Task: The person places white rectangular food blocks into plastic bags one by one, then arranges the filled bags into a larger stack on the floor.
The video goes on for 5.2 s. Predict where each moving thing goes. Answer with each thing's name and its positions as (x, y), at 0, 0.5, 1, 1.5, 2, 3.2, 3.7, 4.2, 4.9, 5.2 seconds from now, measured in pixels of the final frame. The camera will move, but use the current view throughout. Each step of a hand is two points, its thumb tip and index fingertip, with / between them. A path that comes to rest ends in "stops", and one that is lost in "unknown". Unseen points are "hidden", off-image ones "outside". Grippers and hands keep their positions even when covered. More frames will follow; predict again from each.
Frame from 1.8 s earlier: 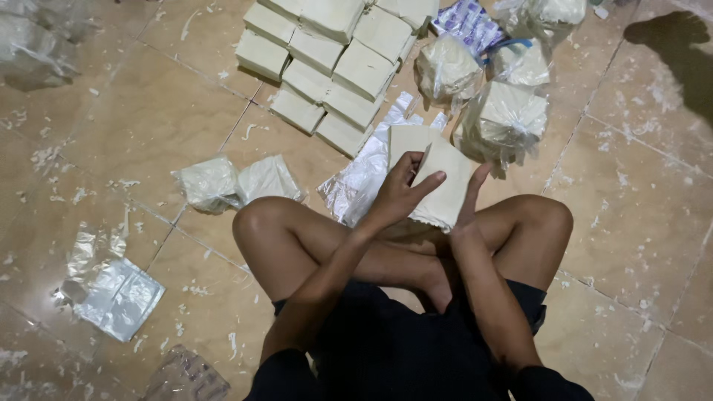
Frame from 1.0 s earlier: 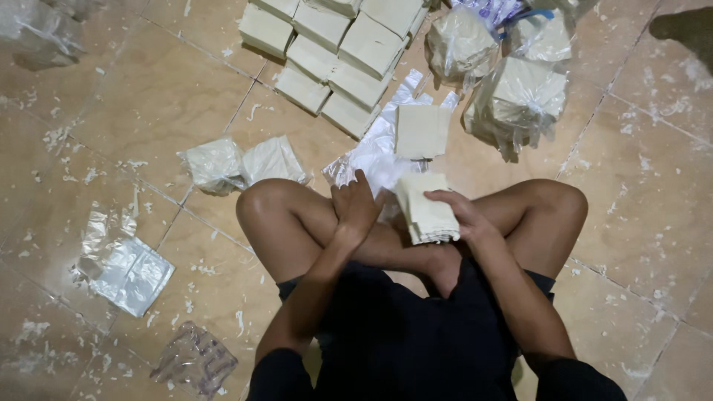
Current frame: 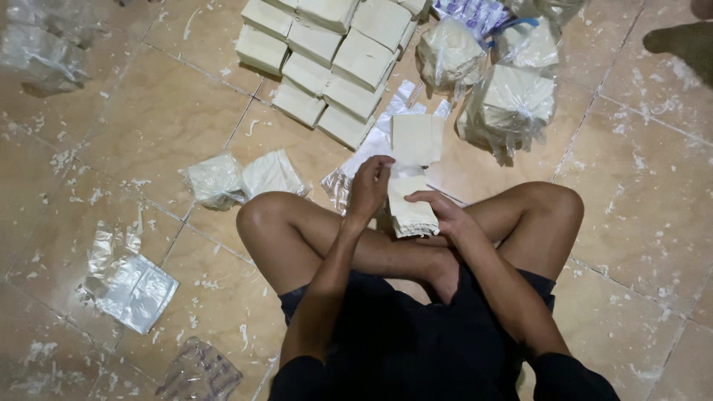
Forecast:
stack of white dough sheets: (412, 206) (420, 193) (422, 195) (409, 188) (410, 178) (407, 195) (413, 187) (434, 184) (408, 187) (399, 196)
clear plastic bag: (384, 170) (392, 149) (402, 151) (389, 160) (402, 182) (411, 199) (411, 195) (437, 197) (410, 197) (402, 204)
left hand: (390, 172)/(394, 169) (389, 188)/(377, 156) (387, 171)/(386, 178) (384, 199)/(384, 182) (427, 239)/(425, 236) (495, 229)/(483, 196) (488, 250)/(472, 214) (419, 239)/(417, 243) (398, 250)/(391, 226) (386, 253)/(386, 253)
right hand: (408, 202)/(396, 208) (422, 189)/(406, 195) (424, 187)/(407, 195) (411, 184)/(403, 188) (420, 181)/(414, 195) (431, 185)/(429, 190) (425, 167)/(429, 178) (436, 157)/(444, 173) (418, 187)/(415, 201) (423, 219)/(418, 222)

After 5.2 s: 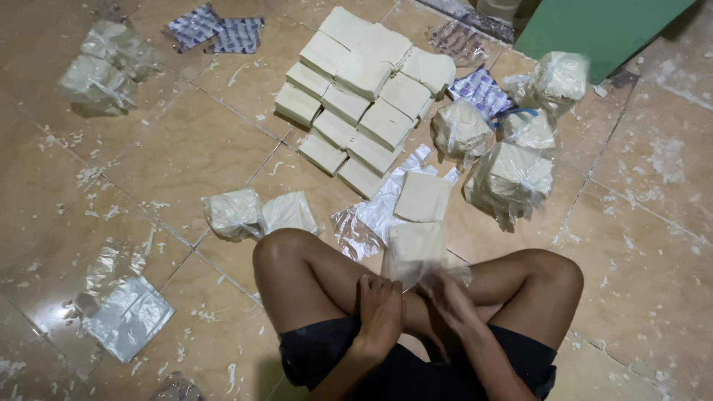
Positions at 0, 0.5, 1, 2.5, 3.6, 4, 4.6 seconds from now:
clear plastic bag: (420, 256) (421, 254) (421, 253) (423, 247) (423, 247) (424, 248) (425, 242)
left hand: (401, 303)/(400, 302) (394, 285)/(404, 264) (422, 290)/(417, 287) (427, 237)/(434, 238) (431, 243)/(430, 241) (434, 241)/(435, 239) (435, 245)/(437, 245)
right hand: (435, 273)/(431, 276) (471, 275)/(475, 278) (462, 271)/(457, 278) (438, 248)/(439, 230) (431, 247)/(431, 244) (433, 242)/(435, 238) (430, 261)/(431, 255)

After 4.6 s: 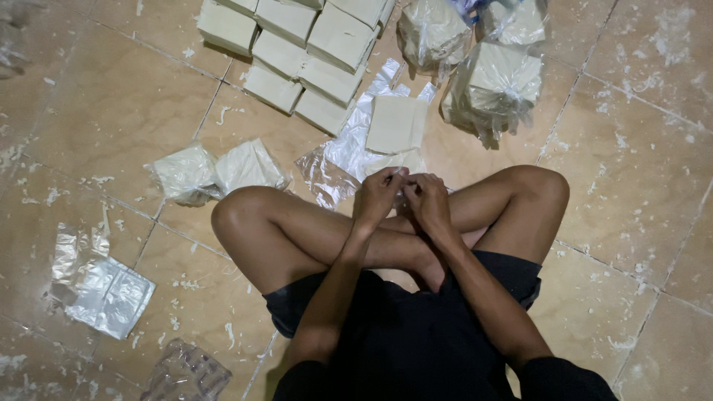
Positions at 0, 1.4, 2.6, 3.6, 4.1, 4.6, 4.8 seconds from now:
left hand: (406, 179)/(410, 177) (395, 210)/(385, 217) (413, 181)/(415, 178) (402, 181)/(410, 179) (398, 188)/(407, 183) (411, 198)/(412, 195) (420, 207)/(416, 201)
right hand: (406, 193)/(406, 187) (428, 160)/(428, 166) (413, 180)/(412, 175) (423, 180)/(425, 178) (413, 190)/(413, 192) (411, 188)/(410, 193) (411, 184)/(412, 192)

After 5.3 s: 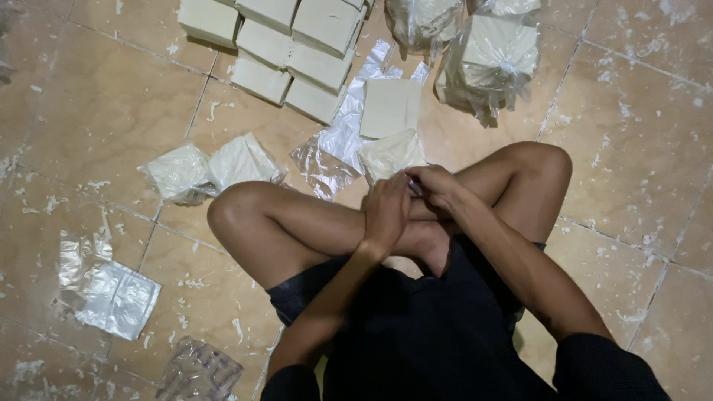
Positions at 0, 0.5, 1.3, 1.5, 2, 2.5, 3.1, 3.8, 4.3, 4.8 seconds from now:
stack of white dough sheets: (393, 157) (393, 155) (392, 154) (392, 154) (392, 161) (431, 149) (463, 128) stops
clear plastic bag: (394, 159) (394, 157) (394, 156) (394, 157) (393, 163) (432, 151) (463, 130) stops
clear plastic bag: (324, 166) (324, 166) (324, 166) (324, 166) (324, 166) (324, 166) (316, 167) (369, 156) (412, 156) (397, 163)
left hand: (409, 197)/(409, 192) (404, 184)/(400, 183) (402, 181)/(397, 181) (401, 186)/(393, 183) (393, 170)/(363, 168) (391, 168)/(374, 155) (342, 169)/(340, 169) (360, 142)/(363, 147) (378, 175)/(365, 147) (364, 146)/(379, 171)
right hand: (403, 175)/(404, 179) (407, 178)/(405, 179) (409, 180)/(406, 179) (416, 179)/(414, 181) (402, 154)/(421, 159) (429, 150)/(438, 137) (469, 135)/(504, 112) (383, 171)/(392, 148) (412, 129)/(417, 155) (422, 132)/(420, 154)

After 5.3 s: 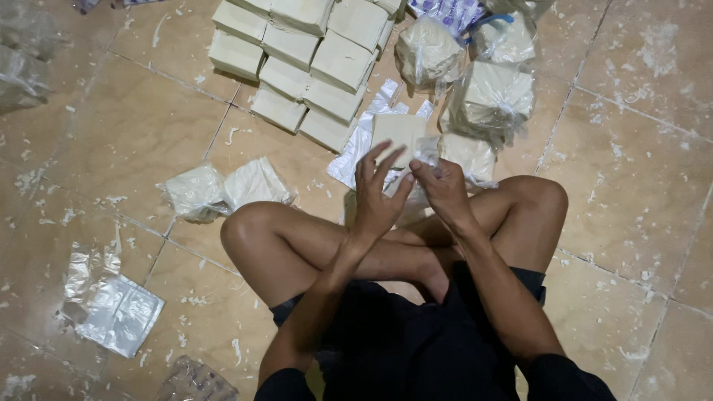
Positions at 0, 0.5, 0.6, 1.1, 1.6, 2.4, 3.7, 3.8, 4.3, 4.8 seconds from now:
clear plastic bag: (410, 184) (405, 181) (405, 180) (397, 182) (390, 179) (414, 181) (397, 182) (395, 184) (375, 161) (367, 183)
clear plastic bag: hidden hidden hidden hidden (336, 173) (301, 176) stops
left hand: (413, 183)/(406, 156) (397, 176)/(395, 177) (391, 175)/(389, 176) (396, 178)/(391, 189) (319, 162)/(316, 174) (389, 171)/(394, 168) (394, 196)/(368, 167) (388, 198)/(369, 175) (373, 184)/(370, 160) (379, 211)/(350, 174)
right hand: (416, 170)/(422, 189) (426, 167)/(426, 186) (421, 172)/(420, 186) (399, 193)/(414, 191) (439, 161)/(443, 172) (424, 192)/(433, 191) (425, 169)/(422, 169) (425, 168)/(420, 170) (388, 193)/(406, 157) (383, 200)/(382, 170)

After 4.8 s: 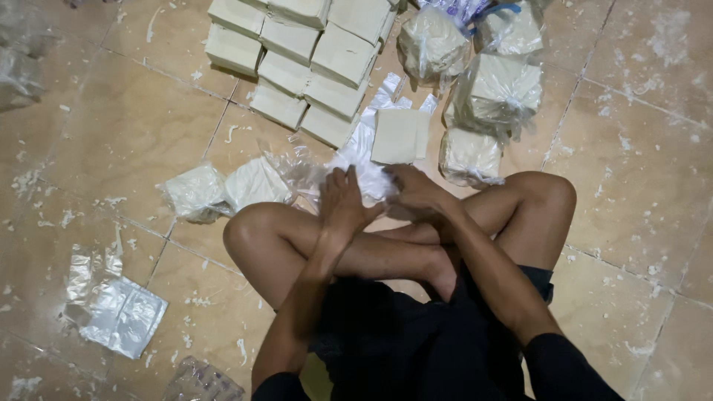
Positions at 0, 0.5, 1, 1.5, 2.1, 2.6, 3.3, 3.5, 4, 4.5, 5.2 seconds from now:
stack of white dough sheets: (400, 136) (400, 133) (399, 126) (403, 124) (424, 112) (395, 133) (388, 137) (390, 137) (377, 134) (358, 172) (358, 187)
left hand: (384, 212)/(354, 175) (396, 151)/(372, 144) (398, 140)/(390, 149) (410, 136)/(387, 136) (428, 115)/(411, 124) (381, 135)/(387, 150) (387, 151)/(375, 146) (388, 149)/(377, 147) (353, 128)/(366, 129) (335, 154)/(374, 160) (356, 166)/(375, 162)
right hand: (387, 201)/(385, 170) (401, 146)/(421, 140) (397, 145)/(417, 142) (407, 137)/(419, 136) (411, 92)/(436, 107) (380, 129)/(405, 120) (385, 132)/(408, 145) (381, 137)/(403, 133) (362, 154)/(387, 134) (357, 195)/(375, 184) (388, 166)/(384, 162)

